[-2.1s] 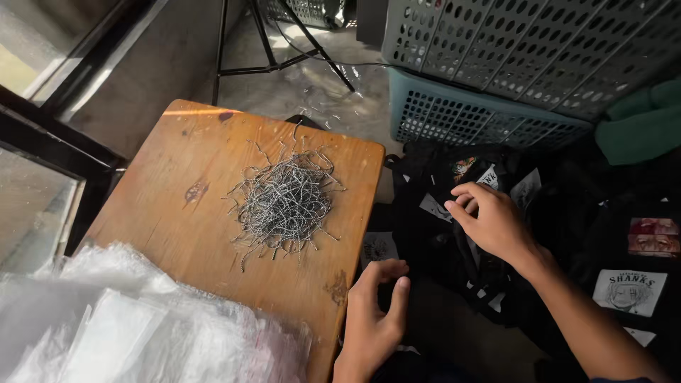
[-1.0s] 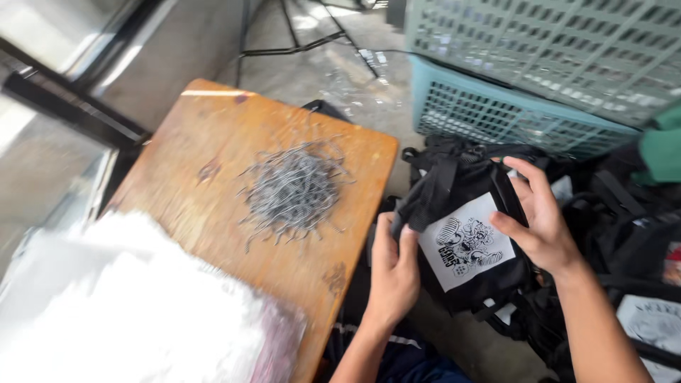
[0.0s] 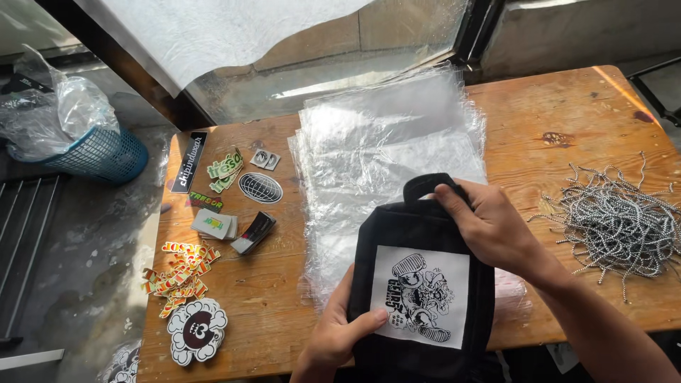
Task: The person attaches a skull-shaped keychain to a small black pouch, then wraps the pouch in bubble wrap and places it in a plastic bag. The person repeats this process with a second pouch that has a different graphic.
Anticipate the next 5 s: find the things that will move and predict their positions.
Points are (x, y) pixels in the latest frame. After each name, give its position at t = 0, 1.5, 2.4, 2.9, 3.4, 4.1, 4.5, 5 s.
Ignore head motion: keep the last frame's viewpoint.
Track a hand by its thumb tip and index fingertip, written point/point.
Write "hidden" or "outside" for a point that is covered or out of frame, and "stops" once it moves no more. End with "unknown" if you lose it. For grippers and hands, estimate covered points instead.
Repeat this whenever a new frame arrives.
black pouch with white graphic patch: (421, 293) (423, 233) stops
black-and-white string: hidden hidden hidden hidden (262, 268) (306, 284) (456, 209) (428, 194)
skull-and-crossbones tag: hidden hidden hidden hidden (197, 324) (284, 282) (391, 200) (389, 187)
left hand: (384, 310)/(382, 258) (483, 375)/(488, 351) (450, 382)/(461, 366) outside outside (212, 363)/(203, 328) (400, 203)/(405, 196) (393, 196)/(405, 201)
right hand: (433, 196)/(431, 216) (616, 180)/(614, 187) (653, 83)/(631, 109) (233, 317)/(238, 294) (198, 356)/(224, 303) (290, 273)/(315, 279) (415, 185)/(415, 200) (426, 180)/(420, 173)

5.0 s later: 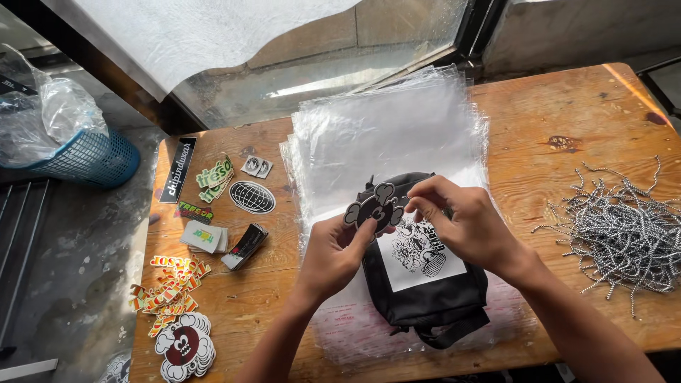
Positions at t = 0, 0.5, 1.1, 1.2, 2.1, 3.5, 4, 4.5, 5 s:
black pouch with white graphic patch: (422, 255) (422, 255) (422, 255) (422, 255) (416, 251) (380, 193) (384, 192) (385, 197) (385, 198)
black-and-white string: (417, 216) (402, 217) (398, 219) (399, 222) (453, 236) (427, 221) (423, 229) (419, 236) (415, 244)
skull-and-crossbones tag: (375, 210) (374, 219) (379, 230) (378, 231) (430, 267) (409, 225) (414, 221) (414, 237) (414, 253)
left hand: (378, 220)/(391, 224) (374, 227)/(388, 228) (371, 231)/(390, 215) (371, 231)/(391, 216) (359, 265)/(364, 214) (389, 264)/(395, 257) (393, 254)/(395, 248) (380, 241)/(410, 235) (395, 240)/(398, 246)
right hand: (415, 200)/(408, 193) (406, 216)/(405, 219) (408, 218)/(393, 212) (406, 221)/(392, 217) (463, 213)/(463, 220) (427, 210)/(421, 214) (410, 248)/(417, 248) (412, 239)/(421, 243) (407, 243)/(419, 245)

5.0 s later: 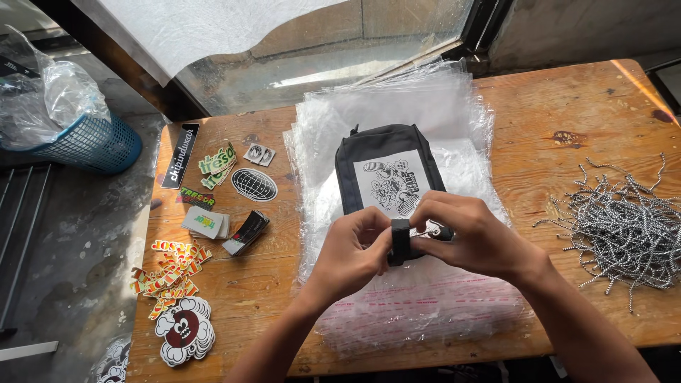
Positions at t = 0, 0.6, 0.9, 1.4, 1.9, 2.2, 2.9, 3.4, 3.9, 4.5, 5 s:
black-and-white string: (418, 234) (429, 259) (404, 219) (410, 226) (407, 226) (405, 227) (404, 234) (397, 227) (396, 241) (406, 227) (397, 225)
left hand: (398, 230)/(401, 236) (373, 202)/(378, 211) (380, 208)/(375, 211) (392, 220)/(398, 214) (397, 219)/(400, 214) (397, 219)/(400, 214) (399, 224)/(403, 218) (396, 226)/(404, 216) (392, 234)/(396, 237) (401, 228)/(408, 224) (390, 222)/(394, 222)
right hand: (410, 233)/(423, 235) (420, 250)/(408, 250) (415, 226)/(405, 218) (414, 205)/(402, 206) (407, 216)/(400, 204) (402, 219)/(396, 211) (409, 237)/(405, 240) (404, 219)/(394, 223) (398, 244)/(403, 246) (405, 219)/(405, 225) (402, 221)/(395, 220)

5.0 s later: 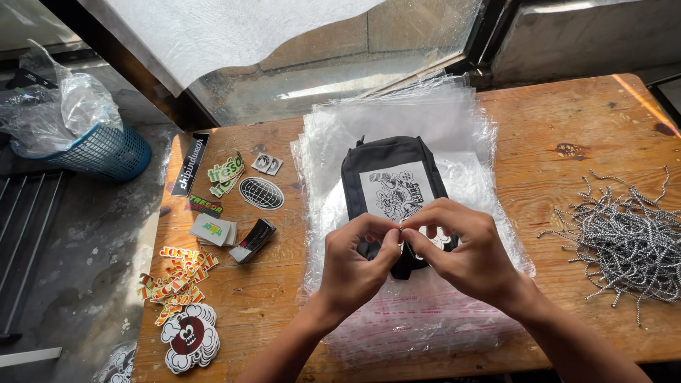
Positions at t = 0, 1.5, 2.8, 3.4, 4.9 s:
black pouch with white graphic patch: (396, 198) (396, 198) (396, 198) (390, 202) (387, 209)
black-and-white string: (402, 234) (400, 239) (407, 239) (405, 249) (404, 286)
skull-and-crossbones tag: (431, 242) (431, 242) (431, 242) (408, 256) (389, 296)
left hand: (395, 231)/(399, 231) (393, 232)/(399, 237) (395, 234)/(395, 238) (389, 228)/(386, 231) (444, 320)/(402, 311)
right hand: (407, 230)/(401, 229) (404, 231)/(401, 232) (418, 229)/(409, 231) (437, 262)/(414, 232) (412, 248)/(407, 240)

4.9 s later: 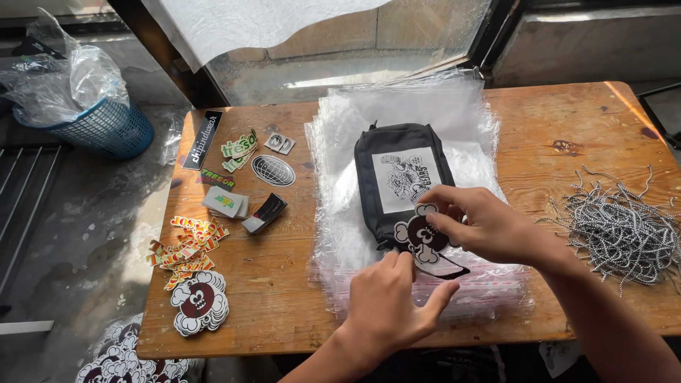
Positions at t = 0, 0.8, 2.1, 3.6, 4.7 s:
black pouch with white graphic patch: (404, 183) (405, 182) (439, 181) (521, 327) (443, 156)
black-and-white string: (416, 255) (420, 236) (446, 241) outside hidden
skull-and-crossbones tag: (427, 233) (430, 211) (438, 194) (550, 346) (440, 155)
clear plastic bag: (415, 200) (415, 200) (415, 200) (415, 199) (441, 191)
left hand: (454, 285)/(413, 279) (470, 314)/(451, 299) (432, 179)/(417, 172) (423, 216)/(406, 222) (454, 250)/(456, 263)
right hand: (426, 220)/(420, 214) (424, 200)/(418, 196) (491, 170)/(490, 172) (603, 359)/(598, 321) (462, 195)/(451, 190)

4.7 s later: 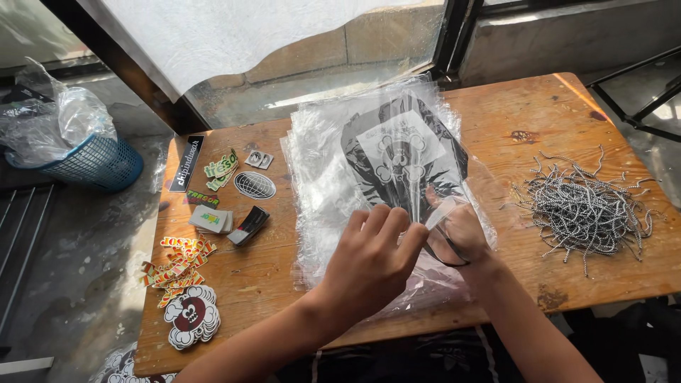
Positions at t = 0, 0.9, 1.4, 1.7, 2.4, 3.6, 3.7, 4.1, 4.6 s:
black pouch with white graphic patch: (404, 154) (405, 151) (408, 154) (408, 161) (403, 176) stops
skull-and-crossbones tag: (401, 154) (397, 149) (397, 163) (400, 166) (396, 189) stops
clear plastic bag: (404, 186) (395, 183) (393, 202) stops
black rectangular sticker: (249, 226) (249, 226) (249, 226) (249, 226) (249, 226) (228, 237) (226, 238) (231, 232) (231, 231)
left hand: (407, 235)/(409, 246) (367, 273)/(379, 229) (348, 266)/(335, 250) (333, 258)/(331, 253) (348, 306)/(326, 287) (335, 337)/(333, 311) (320, 335)/(320, 310) (309, 328)/(309, 305) (320, 330)/(319, 306)
right hand: (424, 188)/(413, 185) (421, 176)/(413, 167) (432, 200)/(435, 182) (433, 194)/(420, 197) (449, 325)/(467, 281) (256, 235)/(247, 241) (244, 233)/(245, 237) (243, 235)/(247, 241) (246, 232)/(243, 233)

